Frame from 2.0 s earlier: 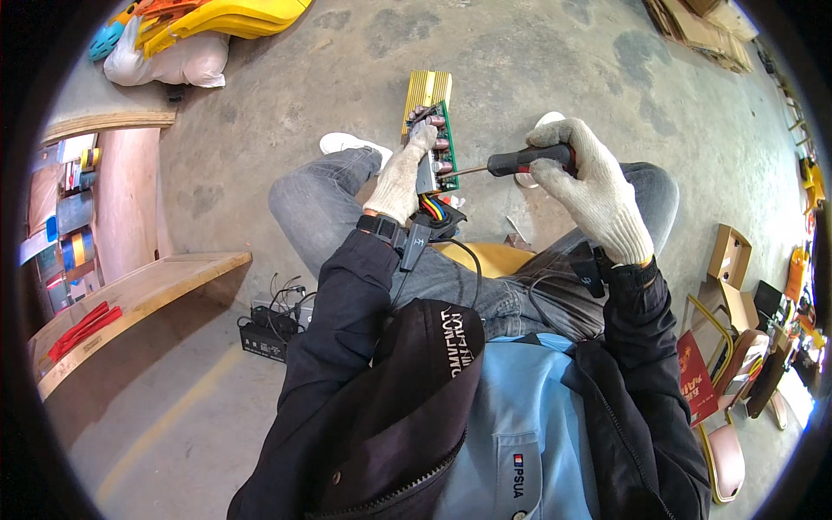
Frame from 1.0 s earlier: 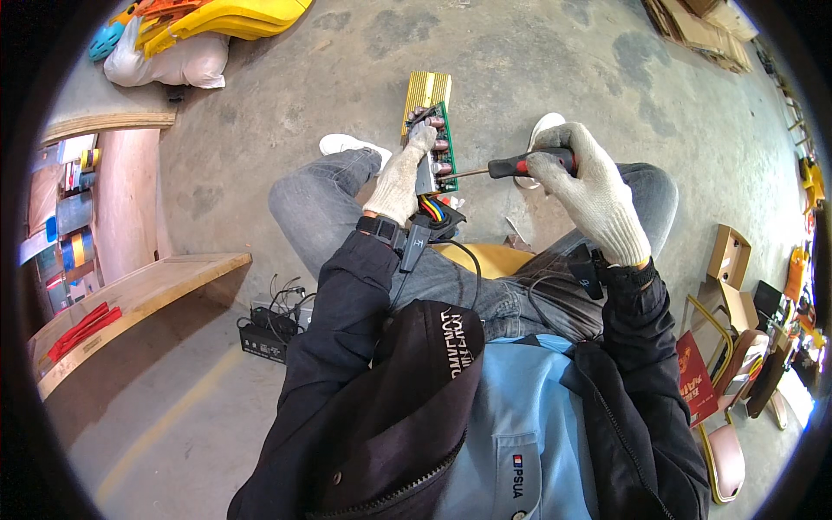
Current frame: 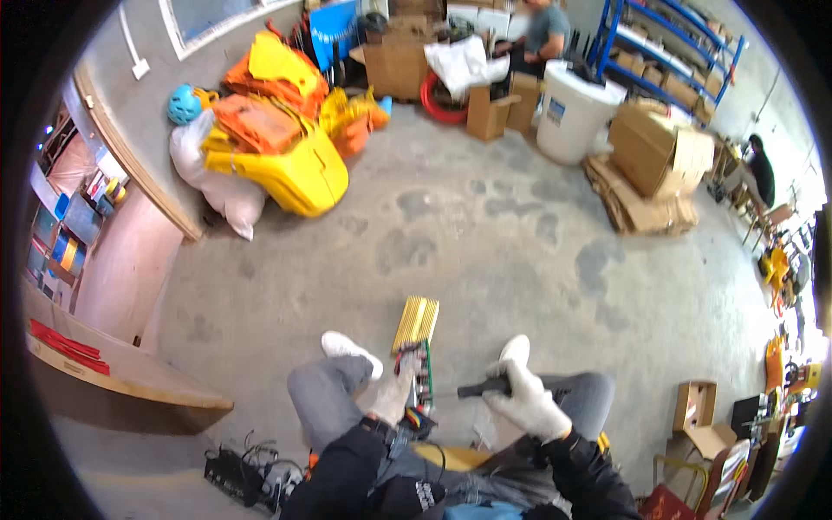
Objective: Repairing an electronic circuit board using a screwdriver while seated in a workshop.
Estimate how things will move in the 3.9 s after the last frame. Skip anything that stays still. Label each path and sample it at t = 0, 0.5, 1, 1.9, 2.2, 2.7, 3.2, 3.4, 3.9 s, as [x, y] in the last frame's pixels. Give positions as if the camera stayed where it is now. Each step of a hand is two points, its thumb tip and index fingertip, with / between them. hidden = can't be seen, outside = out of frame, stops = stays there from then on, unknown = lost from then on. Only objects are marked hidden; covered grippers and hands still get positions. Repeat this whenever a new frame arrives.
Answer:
black and red screwdriver: [473, 390] [476, 382] [475, 384] [475, 380] [588, 361] [711, 387] [713, 403] [710, 433] [709, 378]
left hand: [415, 358]/[421, 356] [423, 351]/[429, 359] [418, 351]/[424, 354] [420, 349]/[429, 357] [424, 350]/[428, 358] [423, 353]/[428, 351] [418, 349]/[426, 353] [424, 351]/[431, 350] [426, 352]/[437, 361]
right hand: [488, 396]/[493, 371] [493, 379]/[498, 363] [494, 382]/[498, 366] [490, 375]/[498, 353] [630, 335]/[628, 322] [593, 325]/[596, 302] [577, 310]/[580, 275] [597, 282]/[599, 243] [673, 270]/[683, 236]

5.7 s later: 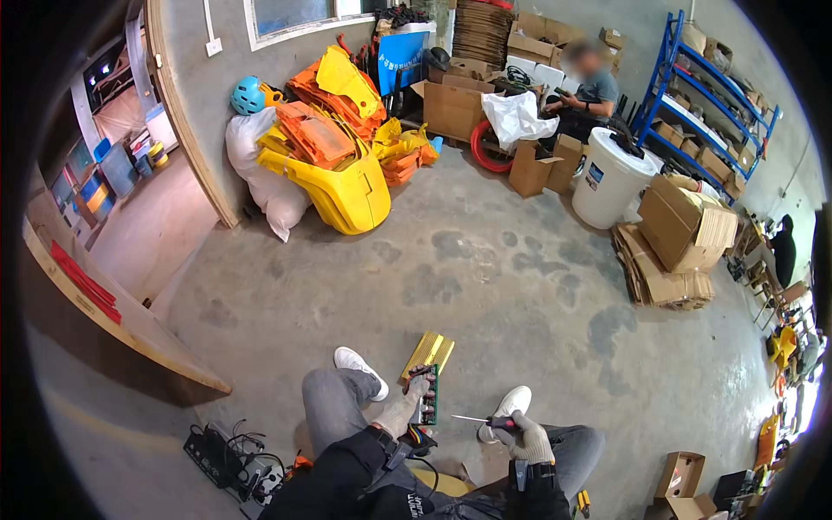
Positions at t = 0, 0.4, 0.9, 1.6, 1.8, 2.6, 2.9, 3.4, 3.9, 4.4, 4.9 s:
black and red screwdriver: [495, 422] [503, 422] [524, 420] [512, 433] hidden hidden hidden [521, 430] stops
right hand: [519, 411]/[508, 415] [531, 408]/[521, 411] [536, 412]/[527, 417] [516, 418]/[523, 418] [507, 422]/[515, 421] [516, 423]/[524, 421] [514, 430]/[522, 426] [525, 423]/[527, 423] [521, 428]/[523, 427] [523, 430]/[523, 432] [524, 424]/[525, 425]

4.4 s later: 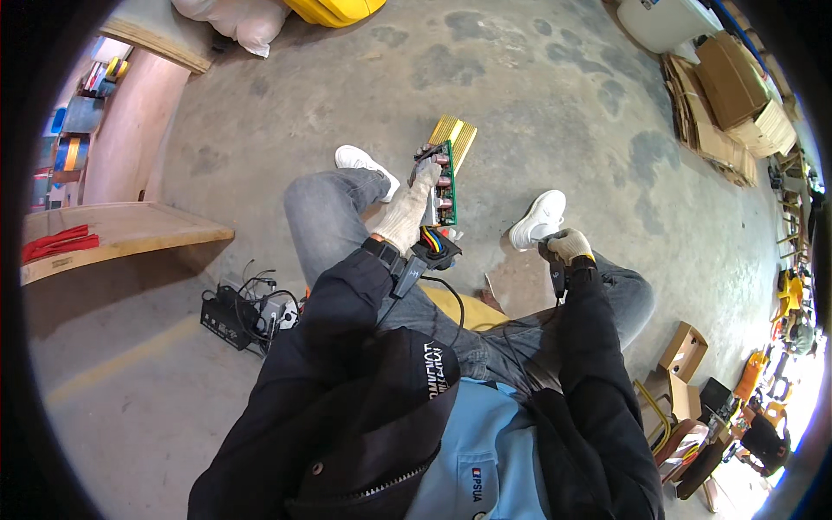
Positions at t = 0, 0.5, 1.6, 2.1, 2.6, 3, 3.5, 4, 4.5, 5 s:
black and red screwdriver: [546, 247] [548, 247] [569, 219] [545, 234] [511, 240] [507, 240] [504, 239] [504, 232] stops
left hand: [438, 165]/[440, 172] [440, 164]/[446, 164] [436, 162]/[444, 165] [442, 163]/[448, 169] [443, 162]/[448, 170] [447, 164]/[449, 164] stops
right hand: [551, 244]/[551, 246] [552, 236]/[553, 237] [576, 221]/[580, 216] [578, 246]/[577, 233] [536, 257]/[545, 237] [531, 256]/[543, 234] [526, 248]/[538, 229] [527, 238]/[542, 209] stops

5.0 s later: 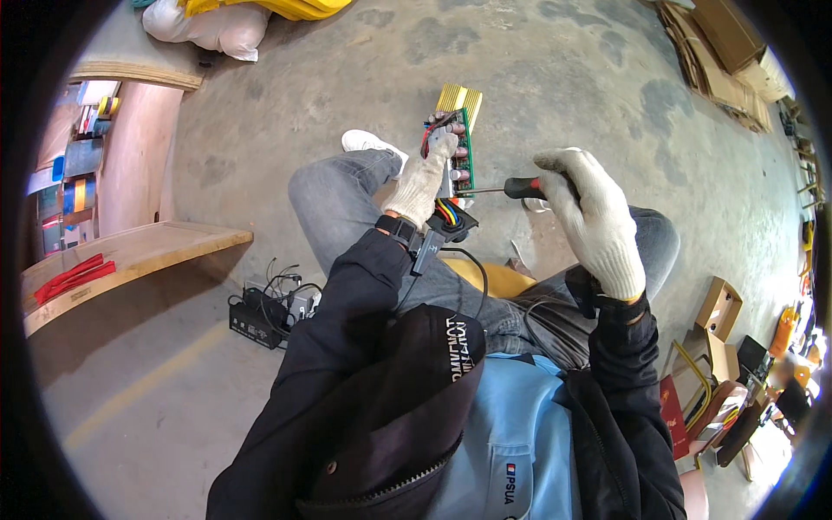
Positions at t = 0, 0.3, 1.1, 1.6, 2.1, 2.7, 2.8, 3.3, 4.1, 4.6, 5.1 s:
right hand: [547, 195]/[553, 159] [547, 185]/[555, 158] [541, 185]/[551, 152] [541, 181]/[556, 156] [551, 178]/[562, 158] [551, 174]/[561, 161] [552, 173]/[562, 161] [548, 178]/[562, 165] [557, 172]/[567, 168] [558, 187]/[565, 174] [559, 185]/[563, 172]

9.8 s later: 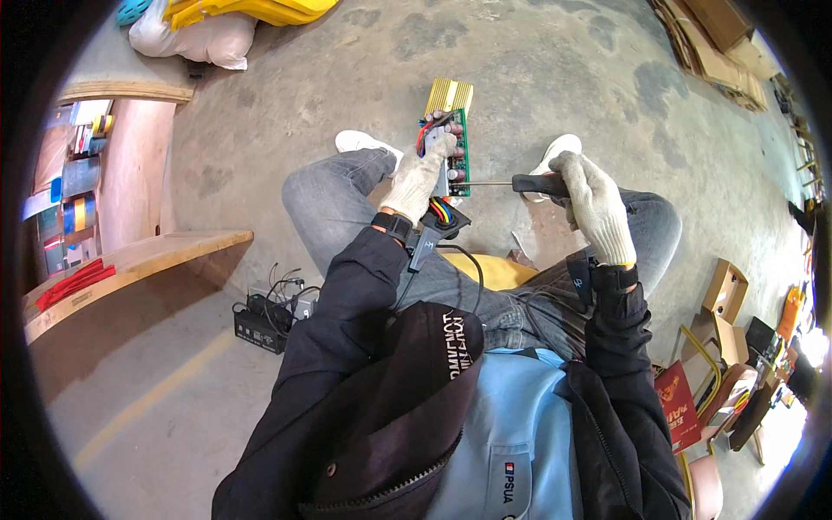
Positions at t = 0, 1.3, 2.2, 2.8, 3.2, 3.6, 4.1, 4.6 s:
green circuit board with capacitors and wires: [452, 153] [443, 170] [453, 157] [453, 154] [452, 166] [456, 143] [451, 153] [451, 151]
black and red screwdriver: [523, 183] [523, 183] [526, 182] [522, 181] [523, 190] [531, 168] [523, 176] [523, 179]
left hand: [452, 135]/[455, 129] [446, 142]/[448, 141] [454, 147]/[456, 147] [455, 140]/[454, 136] [453, 152]/[455, 151] [455, 121]/[459, 127] [447, 131]/[452, 133] [450, 131]/[451, 131]
right hand: [561, 175]/[557, 171] [548, 176]/[552, 166] [552, 178]/[560, 161] [551, 173]/[556, 162] [555, 188]/[554, 172] [566, 172]/[564, 151] [561, 172]/[558, 160] [560, 171]/[555, 159]

